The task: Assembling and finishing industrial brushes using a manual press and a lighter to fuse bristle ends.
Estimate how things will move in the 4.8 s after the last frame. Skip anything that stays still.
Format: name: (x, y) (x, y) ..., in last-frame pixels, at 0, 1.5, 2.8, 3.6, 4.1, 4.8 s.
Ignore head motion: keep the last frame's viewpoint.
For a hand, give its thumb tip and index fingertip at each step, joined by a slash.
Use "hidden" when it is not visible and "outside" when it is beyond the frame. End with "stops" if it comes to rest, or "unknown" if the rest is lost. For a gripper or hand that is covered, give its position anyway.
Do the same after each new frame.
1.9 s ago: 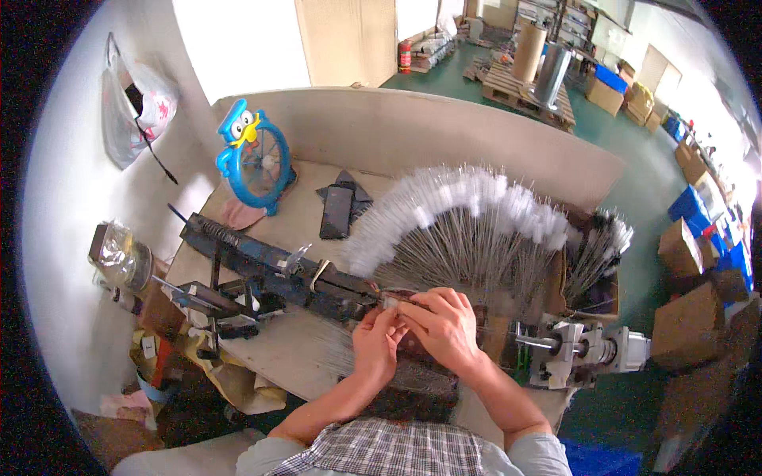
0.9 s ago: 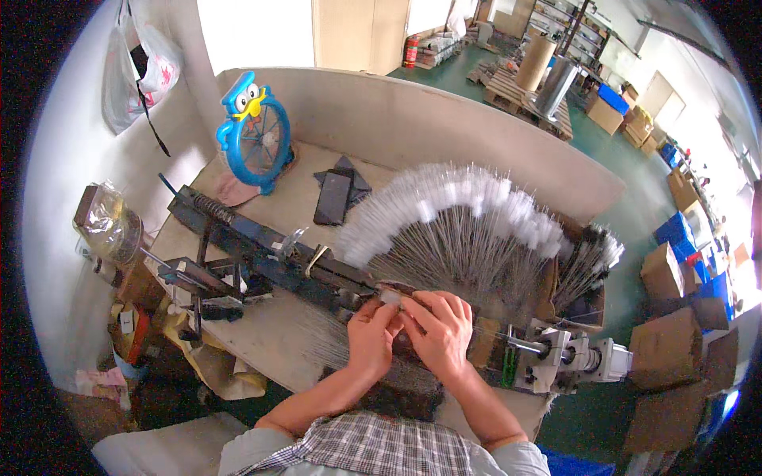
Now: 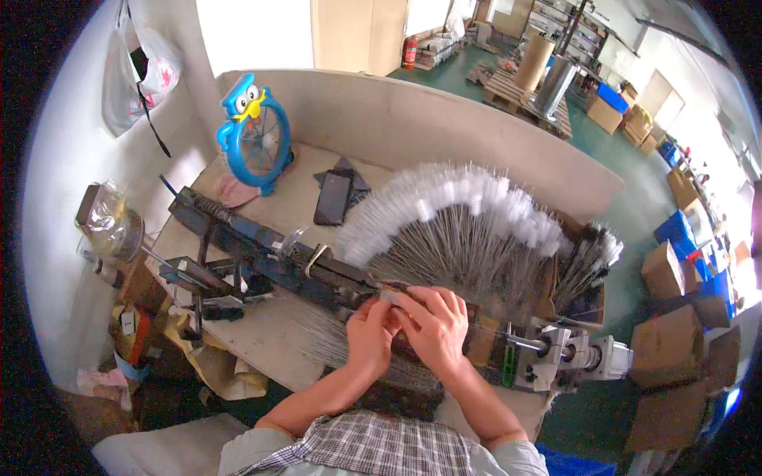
white clamp lever handle: hidden (332, 305) (332, 305) (332, 305) (332, 305) (372, 326)
wire brush with white bristles: (391, 296) (398, 300) (398, 300) (394, 263) hidden hidden
wire brush with white bristles: hidden hidden (450, 370) (472, 245) (412, 309) (427, 306)
left hand: (384, 301)/(389, 299) (177, 313)/(190, 323) (391, 362)/(401, 374) (481, 305)/(476, 304) (388, 355)/(393, 344) (377, 326)/(360, 337)
right hand: (405, 313)/(405, 295) (445, 375)/(443, 367) (489, 391)/(484, 380) (513, 322)/(510, 311) (436, 319)/(437, 311) (381, 298)/(388, 294)

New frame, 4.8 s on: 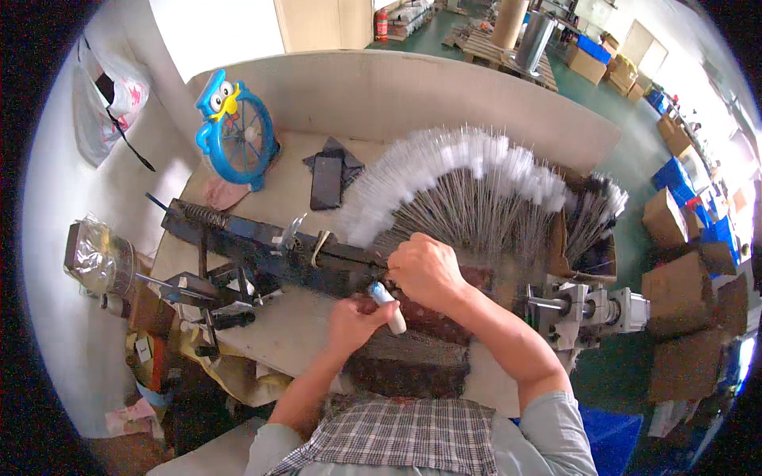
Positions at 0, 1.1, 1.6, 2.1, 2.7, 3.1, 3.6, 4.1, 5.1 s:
small yellow bristle holder: hidden (405, 295) (438, 288) (451, 294) (418, 276) hidden hidden hidden hidden
wire brush with white bristles: (441, 278) (432, 281) (432, 281) (432, 281) (404, 273) (400, 272) (403, 274) stops
left hand: (393, 306)/(377, 320) (260, 300)/(269, 304) (315, 312)/(320, 316) (424, 285)/(431, 285) (401, 278)/(412, 285) (378, 276)/(403, 281) (401, 280)/(404, 276) stops
right hand: (393, 277)/(399, 272) (422, 302)/(410, 290) (454, 290)/(448, 281) (465, 297)/(464, 284) (418, 272)/(418, 263) (404, 285)/(407, 263) (421, 286)/(419, 273) (418, 288)/(412, 269) (424, 290)/(420, 272)

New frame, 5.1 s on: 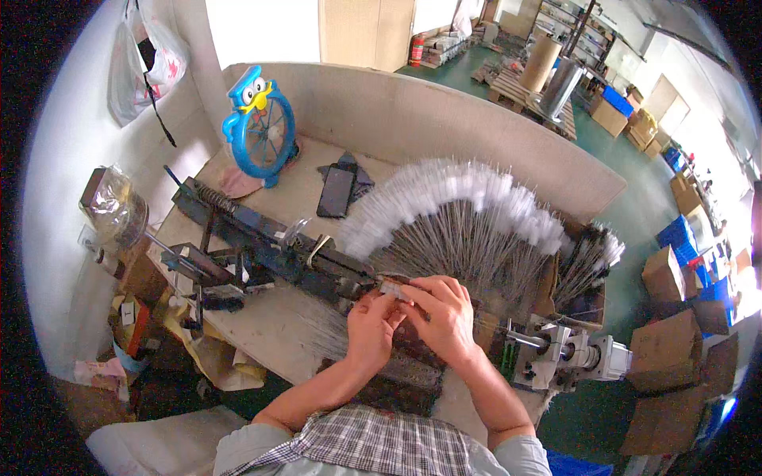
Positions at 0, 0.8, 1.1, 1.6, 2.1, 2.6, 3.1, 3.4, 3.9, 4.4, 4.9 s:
white clamp lever handle: (367, 317) (367, 317) (367, 317) (367, 317) (367, 317) (329, 296) (327, 294) (327, 294) (327, 294) (384, 323) (369, 314)
wire brush with white bristles: (394, 289) (402, 294) (410, 294) (410, 294) (410, 294) (410, 294) (410, 294) (410, 301) hidden hidden hidden
wire brush with white bristles: hidden hidden hidden hidden hidden (414, 353) (488, 260) (483, 266) (388, 300) (422, 304) (422, 302)
left hand: (389, 296)/(391, 290) (355, 287)/(394, 287) (362, 308)/(374, 302) (172, 306)/(183, 307) (299, 322)/(309, 318) (319, 278)/(341, 296) (481, 339)/(485, 328) (488, 320)/(489, 313) (391, 349)/(389, 339) (379, 309)/(373, 325) (375, 314)/(372, 316)
right hand: (409, 308)/(407, 290) (426, 317)/(429, 308) (426, 335)/(426, 328) (399, 351)/(396, 344) (443, 363)/(439, 353) (457, 370)/(454, 358) (526, 324)/(523, 313) (514, 312)/(513, 304) (399, 308)/(402, 301) (381, 289)/(387, 286) (404, 332)/(397, 322)

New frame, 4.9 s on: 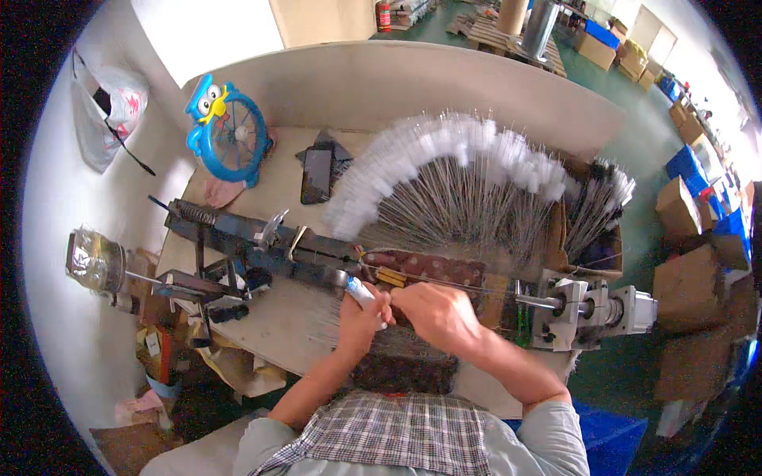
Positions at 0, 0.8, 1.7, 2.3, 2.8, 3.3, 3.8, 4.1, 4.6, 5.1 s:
small yellow bristle holder: (392, 277) (403, 300) (450, 285) (395, 263) hidden hidden hidden hidden hidden hidden
wire brush with white bristles: (423, 280) (423, 280) (423, 280) (386, 266) (380, 267) (377, 266) (381, 268) stops
left hand: (376, 295)/(375, 297) (252, 292)/(263, 296) (430, 284)/(438, 282) (383, 270)/(392, 277) (358, 267)/(384, 265) (379, 272)/(383, 269) (379, 275)/(383, 272) (376, 274)/(384, 273) (380, 272)/(386, 265) (369, 270)/(386, 264)
right hand: (406, 310)/(397, 302) (412, 303)/(402, 289) (462, 287)/(459, 274) (401, 265)/(404, 258) (385, 275)/(389, 257) (398, 281)/(395, 266) (399, 280)/(393, 262) (397, 277)/(395, 259) (402, 280)/(399, 263) (425, 288)/(426, 281)

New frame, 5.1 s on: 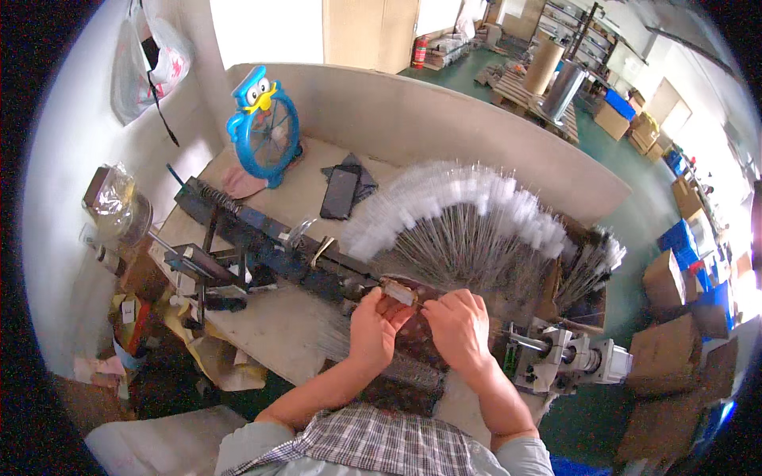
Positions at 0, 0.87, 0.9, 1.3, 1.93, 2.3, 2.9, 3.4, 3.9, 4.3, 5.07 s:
white clamp lever handle: (380, 319) (380, 319) (380, 319) (380, 319) (348, 300) (343, 299) (343, 299) (343, 299) (378, 318) (375, 313) (369, 318)
wire brush with white bristles: (399, 293) (413, 298) (413, 298) (413, 298) (413, 298) (413, 298) (409, 235) hidden hidden hidden hidden
wire brush with white bristles: hidden hidden hidden hidden (423, 361) (545, 269) (474, 318) (426, 302) stops
left hand: (379, 290)/(395, 287) (223, 310)/(233, 314) (205, 308)/(215, 313) (199, 310)/(209, 312) (341, 280)/(368, 300) (425, 359)/(430, 376) (456, 287)/(458, 280) (356, 327)/(360, 329) (378, 314)/(365, 319) (383, 319)/(378, 318) (252, 290)/(260, 294)
right hand: (429, 314)/(431, 308) (426, 364)/(426, 359) (427, 364)/(427, 359) (449, 366)/(449, 362) (463, 375)/(459, 365) (567, 330)/(567, 322) (493, 326)/(496, 320) (384, 293)/(392, 290) (386, 289)/(392, 288) (406, 329)/(403, 314) (398, 321)/(403, 317)

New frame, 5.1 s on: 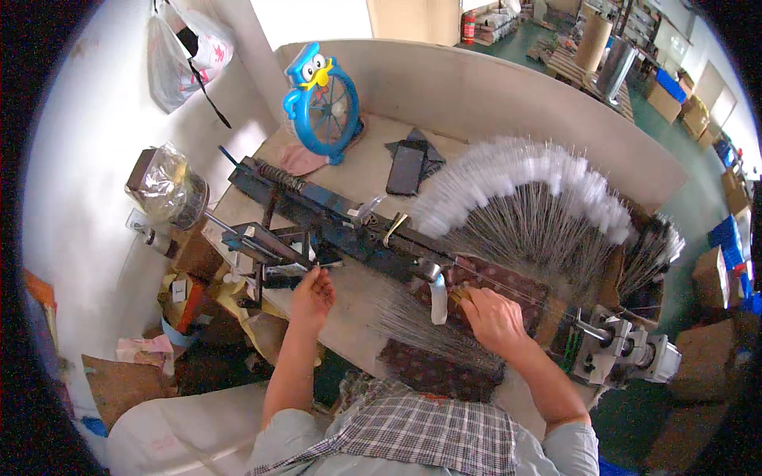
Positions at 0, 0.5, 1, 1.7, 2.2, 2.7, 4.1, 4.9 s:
small yellow bristle holder: (460, 294) (510, 281) (524, 298) (485, 267) (481, 274) hidden hidden hidden
wire brush with white bristles: (500, 286) (500, 286) (500, 286) (478, 270) (465, 269) (464, 267) (469, 270) (471, 270)
left hand: (313, 268)/(321, 272) (425, 301)/(429, 304) (504, 301)/(507, 298) (465, 275)/(471, 282) (439, 263)/(467, 272) (456, 275)/(460, 273) stops
right hand: (466, 303)/(471, 299) (522, 289)/(520, 272) (531, 303)/(529, 291) (488, 268)/(492, 264) (480, 277)/(486, 268) (474, 282)/(474, 267) (486, 289)/(488, 275) (481, 285)/(484, 268)

